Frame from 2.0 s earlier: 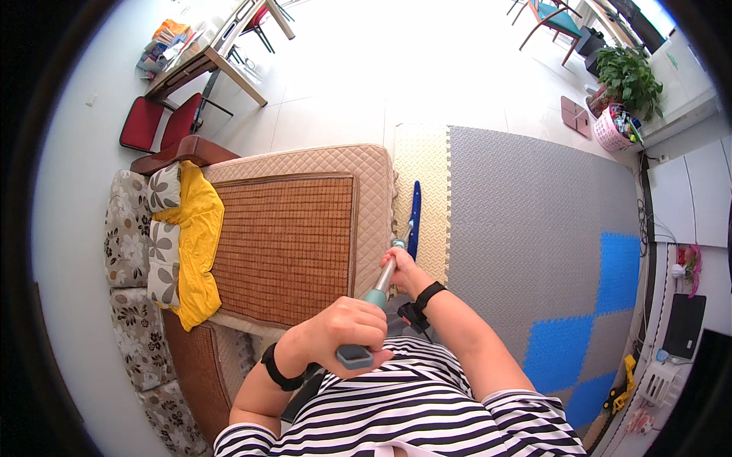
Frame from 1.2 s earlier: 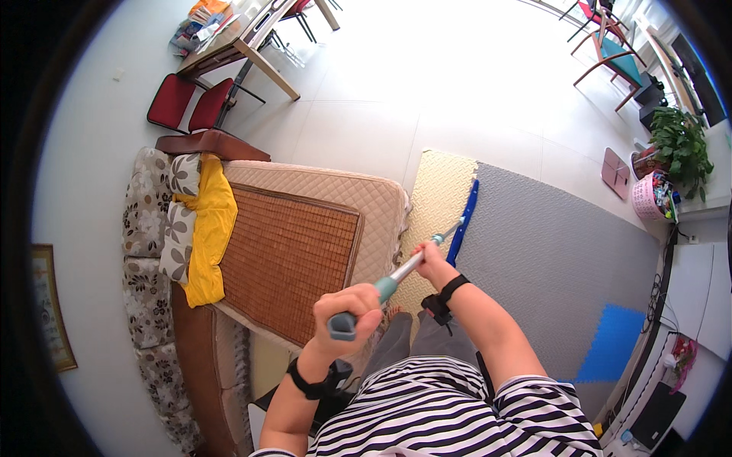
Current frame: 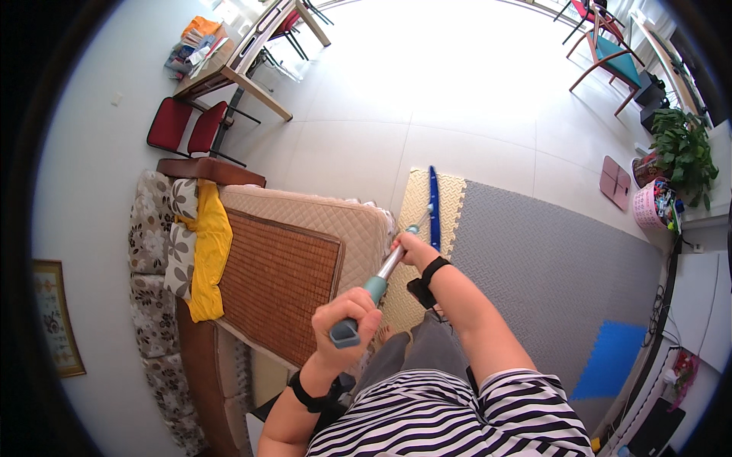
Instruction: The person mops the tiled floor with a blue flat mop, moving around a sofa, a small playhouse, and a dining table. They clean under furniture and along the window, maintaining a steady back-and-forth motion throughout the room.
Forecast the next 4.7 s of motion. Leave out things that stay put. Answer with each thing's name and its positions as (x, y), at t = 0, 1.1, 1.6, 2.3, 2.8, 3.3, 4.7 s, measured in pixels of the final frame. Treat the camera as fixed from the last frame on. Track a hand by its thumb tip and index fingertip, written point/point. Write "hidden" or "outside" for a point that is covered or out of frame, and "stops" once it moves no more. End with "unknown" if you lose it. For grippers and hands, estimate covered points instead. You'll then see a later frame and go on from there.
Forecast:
blue flat mop with metal pole and teal grip: (412, 231) (423, 168) (334, 135) (334, 161) (375, 129) (383, 133) (369, 76)
left hand: (378, 312)/(365, 324) (397, 228)/(365, 218) (317, 144)/(299, 145) (377, 120)/(368, 113) (430, 128)/(421, 121) (475, 100)/(469, 100) (395, 53)/(386, 52)
right hand: (394, 238)/(394, 237) (424, 184)/(426, 186) (354, 167)/(358, 168) (364, 203)/(367, 200) (400, 160)/(402, 156) (401, 165)/(403, 161) (389, 110)/(388, 105)

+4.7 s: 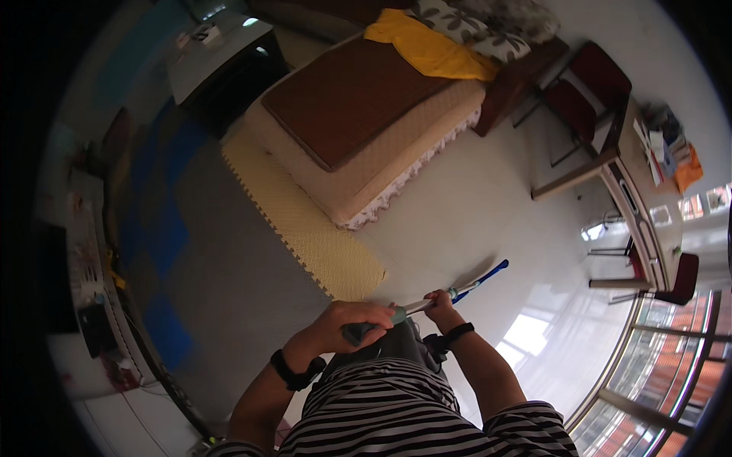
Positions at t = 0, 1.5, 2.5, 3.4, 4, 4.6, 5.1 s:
blue flat mop with metal pole and teal grip: (451, 295) (498, 158) (511, 242) (498, 131) (509, 111) (525, 118) (548, 99)
left hand: (383, 333)/(388, 325) (503, 208)/(508, 202) (531, 196)/(531, 191) (533, 145)/(531, 129) (553, 118)/(552, 109) (549, 103)/(548, 99) (583, 116)/(585, 111)
right hand: (431, 290)/(436, 293) (468, 180)/(469, 183) (485, 257)/(487, 256) (465, 152)/(465, 155) (482, 137)/(483, 141) (494, 143)/(493, 145) (524, 121)/(525, 124)

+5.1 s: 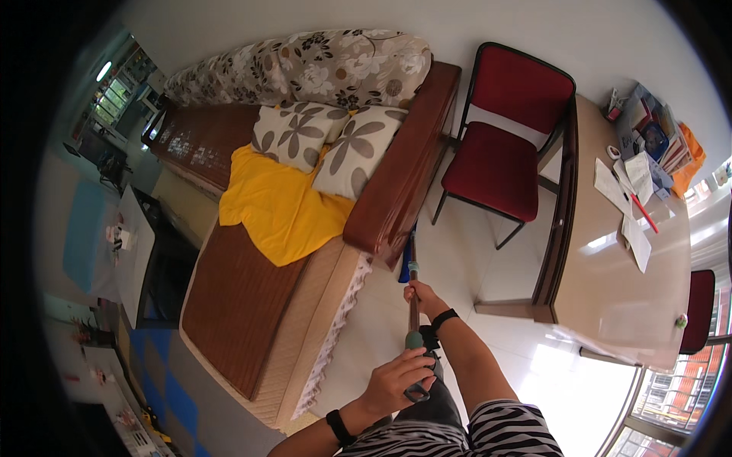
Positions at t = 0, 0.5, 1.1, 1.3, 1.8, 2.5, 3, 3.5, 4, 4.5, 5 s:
blue flat mop with metal pole and teal grip: (413, 267) (429, 209) (431, 207) (424, 229) (402, 285) (395, 336) (446, 254) (471, 218) (471, 263) (417, 341) (432, 295)
left hand: (428, 377)/(428, 372) (419, 310)/(423, 301) (423, 302)/(430, 293) (410, 332)/(418, 323) (394, 397)/(401, 390) (359, 434)/(360, 428) (439, 363)/(441, 358) (447, 321)/(454, 310) (422, 372)/(433, 366) (365, 434)/(369, 423) (379, 396)/(373, 393)
right hand: (408, 280)/(410, 284) (414, 231)/(416, 234) (425, 232)/(426, 231) (418, 252)/(417, 252) (404, 298)/(402, 300) (388, 336)/(388, 338) (437, 281)/(440, 278) (458, 244)/(461, 244) (453, 284)/(450, 288) (399, 336)/(396, 340) (402, 304)/(401, 309)

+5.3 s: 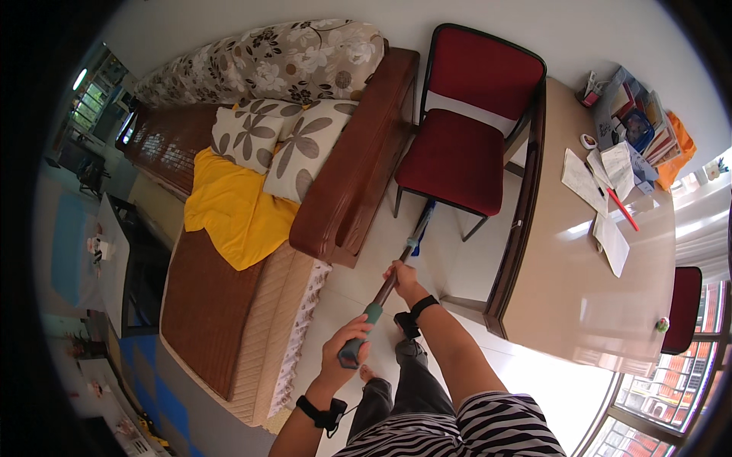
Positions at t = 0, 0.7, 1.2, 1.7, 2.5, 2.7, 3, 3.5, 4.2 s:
blue flat mop with metal pole and teal grip: (412, 243) (446, 229) (413, 278) (375, 373) (376, 437) (403, 415) (416, 392) outside outside
left hand: (367, 345)/(363, 336) (367, 297)/(363, 288) (342, 370)/(339, 366) outside outside outside outside outside outside
right hand: (391, 261)/(390, 266) (417, 246)/(415, 251) (387, 292)/(383, 300) (353, 373)/(353, 376) (346, 424)/(347, 426) (380, 401)/(381, 403) (409, 377)/(411, 376) (402, 444)/(403, 439) outside

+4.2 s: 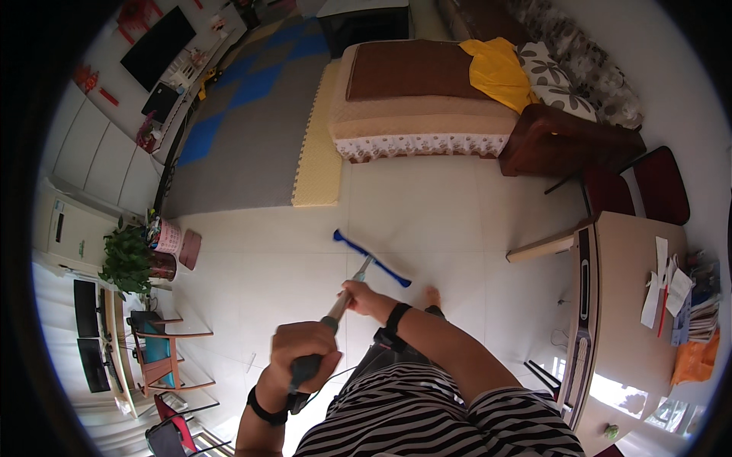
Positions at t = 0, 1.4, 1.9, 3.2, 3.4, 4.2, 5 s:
blue flat mop with metal pole and teal grip: (359, 276) (367, 220) (345, 299) (491, 333) (503, 324) (448, 287) (455, 324)
left hand: (338, 351)/(329, 355) (350, 286)/(347, 286) (305, 363)/(305, 361) (445, 389)/(433, 384) (452, 411)/(449, 397) (360, 368)/(356, 366) (359, 344)/(362, 334)
right hand: (340, 283)/(340, 285) (357, 254)/(362, 253) (323, 310)/(326, 314) (432, 322)/(431, 325) (448, 318)/(449, 321) (403, 286)/(403, 290) (412, 309)/(410, 312)

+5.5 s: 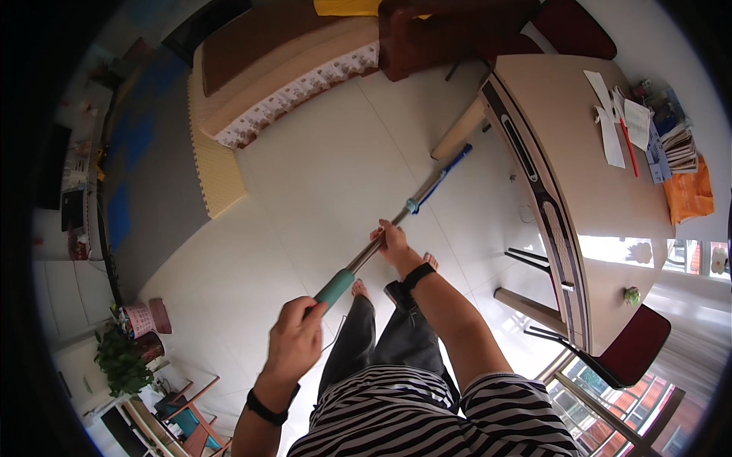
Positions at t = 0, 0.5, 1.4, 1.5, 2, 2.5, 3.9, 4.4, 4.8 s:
blue flat mop with metal pole and teal grip: (412, 207) (455, 187) (477, 174) (485, 173) (500, 188) (451, 212) (428, 241) (421, 258) (426, 227)
left hand: (316, 320)/(322, 305) (396, 284)/(406, 268) (444, 258)/(439, 232) (446, 248)/(448, 222) (435, 233)/(452, 218) (344, 264)/(365, 248) (310, 348)/(332, 314) (289, 357)/(303, 323) (315, 363)/(317, 321)
right hand: (379, 221)/(381, 225) (439, 206)/(441, 207) (467, 198)/(472, 200) (477, 194)/(482, 195) (488, 204)/(492, 205) (422, 233)/(416, 239) (390, 269)/(384, 278) (378, 279)/(374, 286) (381, 261)/(378, 267)

